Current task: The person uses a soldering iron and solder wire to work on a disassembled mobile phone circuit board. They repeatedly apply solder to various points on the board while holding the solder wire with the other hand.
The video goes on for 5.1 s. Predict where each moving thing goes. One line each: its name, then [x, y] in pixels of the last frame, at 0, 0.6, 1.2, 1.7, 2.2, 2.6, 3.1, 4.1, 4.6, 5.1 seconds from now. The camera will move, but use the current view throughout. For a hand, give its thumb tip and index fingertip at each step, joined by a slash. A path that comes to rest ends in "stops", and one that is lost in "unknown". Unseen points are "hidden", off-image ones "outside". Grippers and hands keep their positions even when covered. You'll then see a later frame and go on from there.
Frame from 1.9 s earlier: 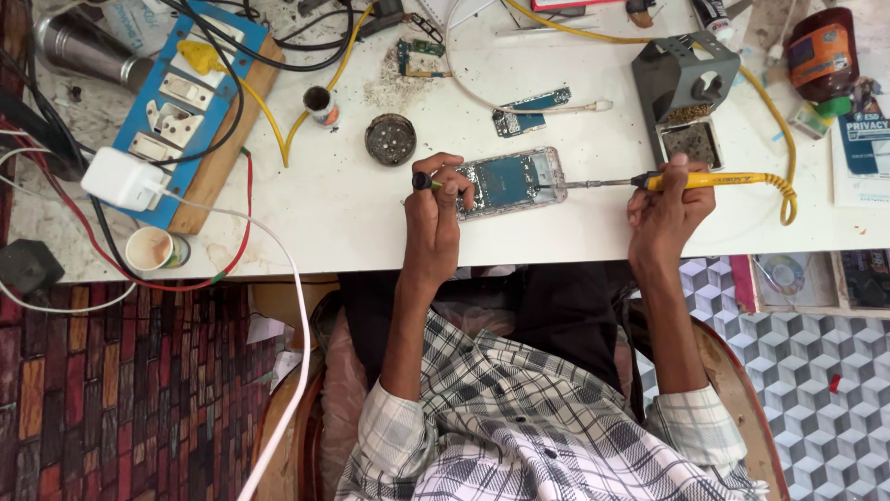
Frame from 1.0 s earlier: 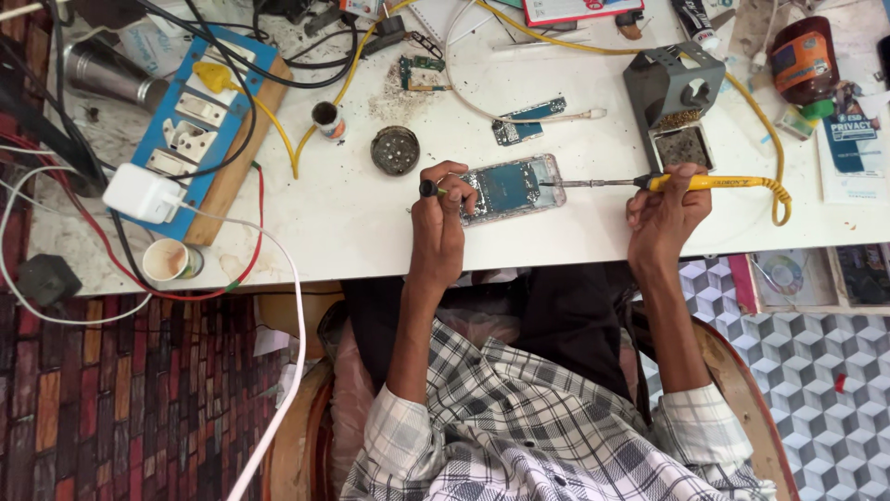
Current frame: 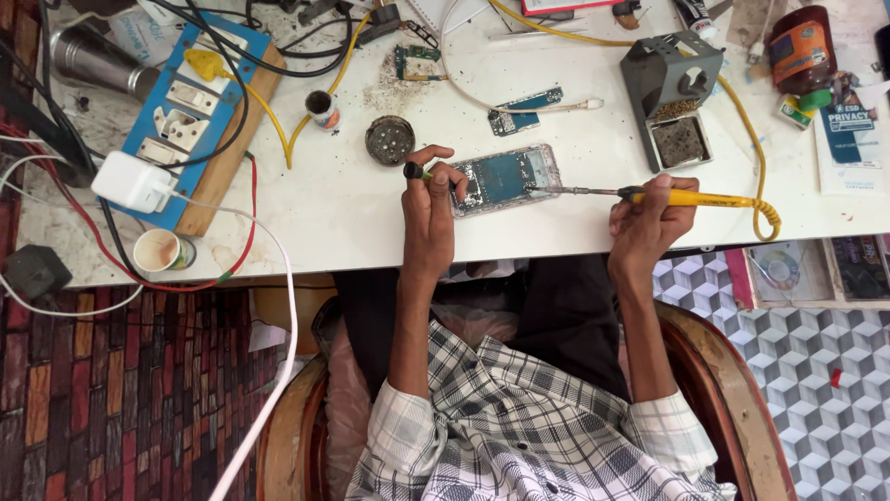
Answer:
yellow soldering iron: [665, 196] [667, 200] [664, 197] [683, 185] [667, 185] [669, 188] [668, 191] [680, 214] [675, 188] [659, 177]
small green and black screwdriver: [419, 173] [420, 173] [419, 174] [418, 174] [415, 174] [418, 161] [444, 160] [404, 185] [411, 176] [418, 164]
left hand: [437, 167]/[450, 154] [439, 168]/[450, 157] [439, 170]/[454, 155] [437, 170]/[456, 156] [434, 171]/[445, 130] [439, 158]/[435, 113] [466, 155]/[465, 142] [434, 176]/[428, 155] [441, 171]/[435, 152] [437, 165]/[451, 156]
right hand: [667, 175]/[657, 192] [672, 181]/[660, 195] [671, 177]/[658, 197] [702, 169]/[673, 174] [677, 168]/[647, 172] [663, 178]/[649, 171] [671, 179]/[650, 174] [691, 198]/[669, 201] [676, 170]/[659, 174] [660, 172]/[640, 162]

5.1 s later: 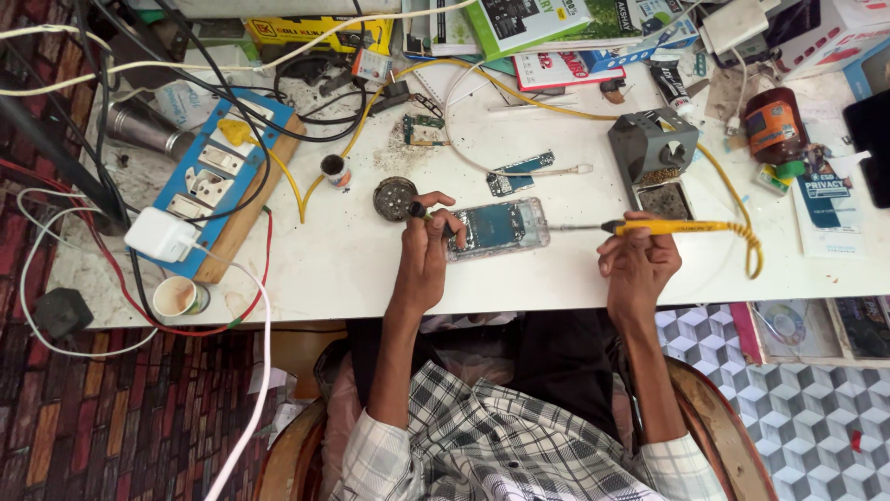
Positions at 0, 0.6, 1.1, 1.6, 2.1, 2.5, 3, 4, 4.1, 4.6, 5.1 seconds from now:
yellow soldering iron: [645, 227] [670, 250] [666, 257] [671, 257] [679, 263] [672, 260] [662, 238] [658, 253] [654, 252] [650, 249] [647, 249]
small green and black screwdriver: [421, 212] [431, 202] [420, 202] [422, 193] [432, 204] [418, 199] [426, 201] stops
left hand: [437, 212]/[452, 206] [437, 206]/[454, 215] [433, 205]/[449, 205] [439, 195]/[448, 192] [452, 205]/[457, 188] [437, 196]/[434, 177] [450, 203]/[432, 176] stops
right hand: [646, 222]/[627, 214] [682, 232]/[651, 244] [676, 238]/[647, 251] [675, 245]/[656, 247] [695, 252]/[675, 254] [691, 249]/[670, 253] [664, 227]/[649, 231] [673, 231]/[655, 252] [667, 230]/[650, 249] [664, 228]/[646, 248] [658, 227]/[641, 249]

